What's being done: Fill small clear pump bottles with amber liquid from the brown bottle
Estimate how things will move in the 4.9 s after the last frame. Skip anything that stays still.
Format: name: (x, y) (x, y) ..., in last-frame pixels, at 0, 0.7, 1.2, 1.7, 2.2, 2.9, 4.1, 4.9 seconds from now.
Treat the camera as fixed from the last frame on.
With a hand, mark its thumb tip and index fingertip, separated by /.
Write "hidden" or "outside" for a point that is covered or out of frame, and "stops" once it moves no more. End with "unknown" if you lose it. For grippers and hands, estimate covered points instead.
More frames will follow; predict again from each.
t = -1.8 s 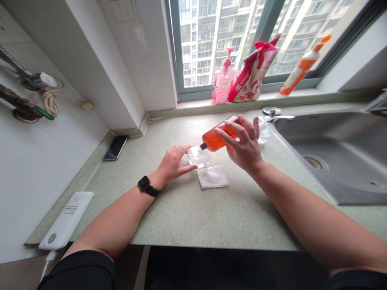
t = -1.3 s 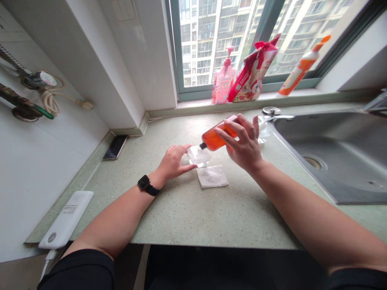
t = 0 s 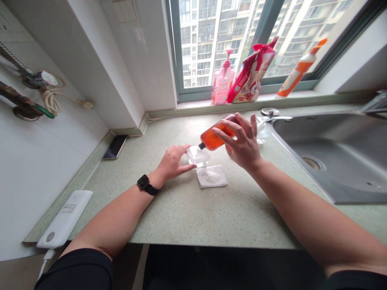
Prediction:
amber brown bottle: (218, 133) (217, 133) (217, 133) (216, 133) (216, 132) (216, 133) (225, 130) (224, 135)
right hand: (227, 139)/(212, 129) (226, 138)/(211, 131) (225, 138)/(211, 130) (223, 138)/(210, 131) (222, 137)/(210, 131) (221, 138)/(210, 130) (221, 142)/(229, 121) (219, 144)/(227, 130)

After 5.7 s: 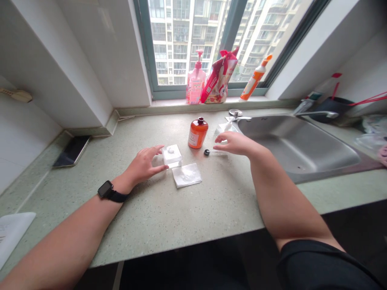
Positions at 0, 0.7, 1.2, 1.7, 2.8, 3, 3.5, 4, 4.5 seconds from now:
folded white tissue: (187, 175) (189, 178) (189, 133) (177, 152) (176, 161) (176, 160) (179, 155) (177, 153) (174, 156)
right hand: (213, 149)/(215, 147) (196, 168)/(194, 169) (198, 141)/(200, 142) (180, 165)/(173, 150) (180, 164)/(168, 164) (180, 164)/(168, 162) (182, 160)/(169, 156) (181, 160)/(170, 152) (180, 164)/(169, 159)

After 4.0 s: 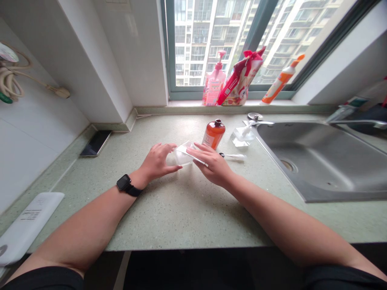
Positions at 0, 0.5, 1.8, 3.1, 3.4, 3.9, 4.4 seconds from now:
folded white tissue: (191, 154) (188, 156) (186, 153) (202, 181) stops
white pump head with tube: (238, 156) (238, 156) (238, 156) (238, 156) (238, 156) (237, 151) (210, 150)
right hand: (195, 161)/(184, 152) (194, 164)/(183, 159) (196, 166)/(180, 159) (209, 168)/(213, 164) (235, 156)/(235, 148) (236, 159)/(234, 153) (210, 154)/(211, 151)

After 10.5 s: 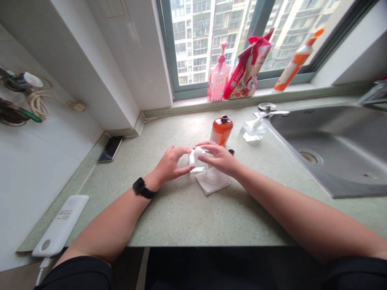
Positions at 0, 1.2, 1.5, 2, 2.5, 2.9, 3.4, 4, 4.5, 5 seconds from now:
small clear square bottle: (197, 162) (198, 162) (199, 162) (199, 162) (199, 162) (199, 162) (199, 162) (198, 162) (198, 161) (208, 152)
white pump head with tube: (198, 151) (198, 152) (198, 152) (198, 152) (198, 152) (198, 152) (198, 152) (197, 151) (197, 151) (217, 141)
left hand: (194, 168)/(193, 153) (195, 168)/(193, 154) (195, 168)/(192, 153) (195, 168)/(192, 153) (194, 168)/(193, 154) (194, 168)/(192, 154) (194, 168)/(193, 154) (195, 168)/(192, 154) (196, 167)/(191, 153) (187, 160)/(187, 148)
right hand: (197, 158)/(193, 152) (197, 159)/(192, 151) (211, 154)/(202, 150) (210, 156)/(198, 149) (206, 153)/(197, 150) (209, 155)/(198, 150) (200, 157)/(194, 150) (195, 157)/(193, 152) (193, 156)/(193, 152) (212, 148)/(207, 142)

